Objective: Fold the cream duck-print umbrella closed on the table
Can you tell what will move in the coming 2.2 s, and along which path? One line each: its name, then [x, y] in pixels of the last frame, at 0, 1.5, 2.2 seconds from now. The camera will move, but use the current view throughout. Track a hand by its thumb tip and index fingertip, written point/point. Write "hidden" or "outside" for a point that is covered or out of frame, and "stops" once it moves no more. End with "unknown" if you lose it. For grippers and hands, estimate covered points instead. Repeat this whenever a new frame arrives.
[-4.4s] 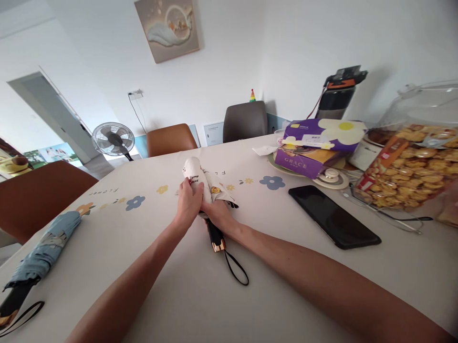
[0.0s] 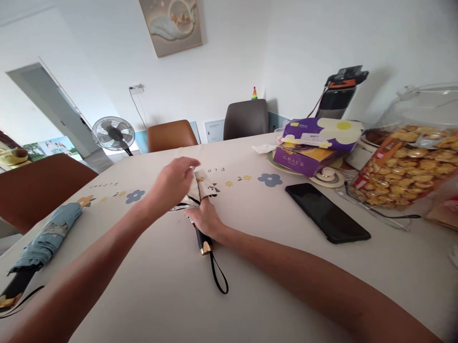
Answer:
cream duck-print umbrella: [196, 200] [188, 203] [186, 200]
left hand: [188, 170]/[198, 164] [180, 178]/[186, 173] [170, 181]/[185, 185]
right hand: [188, 211]/[194, 203] [189, 216]/[187, 195] [184, 213]/[187, 184]

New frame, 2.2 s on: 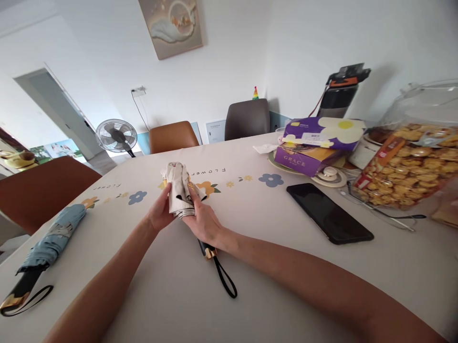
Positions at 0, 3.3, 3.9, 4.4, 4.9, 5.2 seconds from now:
cream duck-print umbrella: [186, 201] [193, 202] [203, 201] [204, 204] [200, 197] [205, 194]
left hand: [170, 182]/[185, 187] [198, 215]/[192, 201] [213, 215]/[199, 193] [218, 224]/[209, 225] [204, 223]/[197, 204] [213, 215]/[207, 210]
right hand: [184, 214]/[187, 185] [196, 166]/[193, 168] [207, 163]/[208, 173] [213, 160]/[207, 175] [200, 174]/[202, 175] [211, 168]/[210, 169]

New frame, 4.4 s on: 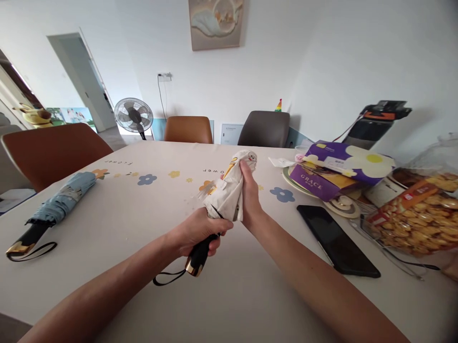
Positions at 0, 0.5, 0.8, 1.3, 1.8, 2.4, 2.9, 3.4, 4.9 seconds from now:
cream duck-print umbrella: [223, 202] [216, 194] [223, 193] [223, 195] [222, 195] [223, 198] [218, 200] [218, 197] [212, 201]
left hand: [233, 225]/[222, 224] [214, 221]/[209, 201] [228, 215]/[220, 209] [225, 223]/[219, 228] [200, 215]/[202, 208] [212, 193]/[210, 177] [221, 217]/[212, 181] [220, 220]/[220, 219] [215, 219]/[215, 194]
right hand: [242, 162]/[230, 174] [224, 172]/[224, 174] [235, 168]/[232, 169] [233, 164]/[228, 171] [230, 172]/[232, 174] [231, 173]/[233, 179] [221, 177]/[223, 182] [220, 174]/[219, 180] [217, 180]/[218, 183]

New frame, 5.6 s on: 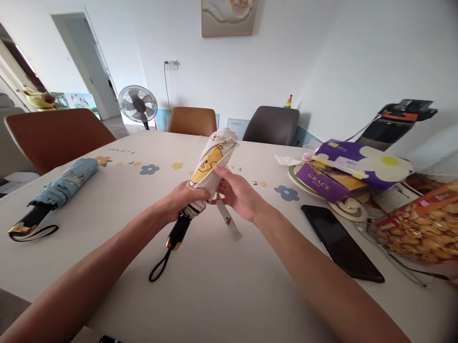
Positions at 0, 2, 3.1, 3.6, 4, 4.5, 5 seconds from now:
cream duck-print umbrella: [204, 179] [218, 214] [225, 213] [228, 215] [211, 191] [213, 194] [232, 199]
left hand: [210, 197]/[209, 193] [197, 208]/[201, 214] [207, 199]/[229, 196] [209, 200]/[226, 200] [200, 197]/[204, 187] [221, 203]/[222, 204] [226, 194]/[239, 214]
right hand: [216, 170]/[208, 175] [216, 204]/[224, 206] [231, 202]/[235, 203] [230, 202]/[229, 203] [250, 158]/[253, 158] [228, 158]/[215, 173] [238, 168]/[239, 172]

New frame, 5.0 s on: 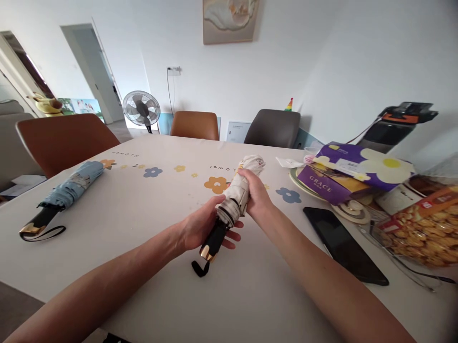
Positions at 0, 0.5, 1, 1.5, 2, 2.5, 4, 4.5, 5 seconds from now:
cream duck-print umbrella: [233, 201] [242, 195] [218, 184] [216, 185] [218, 185] [219, 180] [223, 189] [219, 186] [217, 182]
left hand: [227, 196]/[240, 215] [238, 216]/[239, 231] [198, 198]/[198, 195] [200, 200]/[197, 195] [202, 199]/[197, 195] [207, 199]/[201, 196] [202, 202]/[203, 196] [203, 203]/[199, 201] [203, 199]/[198, 198]
right hand: [239, 170]/[240, 175] [258, 160]/[250, 172] [236, 168]/[233, 173] [231, 185]/[232, 180] [233, 180]/[230, 187] [232, 184]/[231, 183] [237, 179]/[232, 179] [233, 178]/[227, 181] [227, 184]/[229, 188]

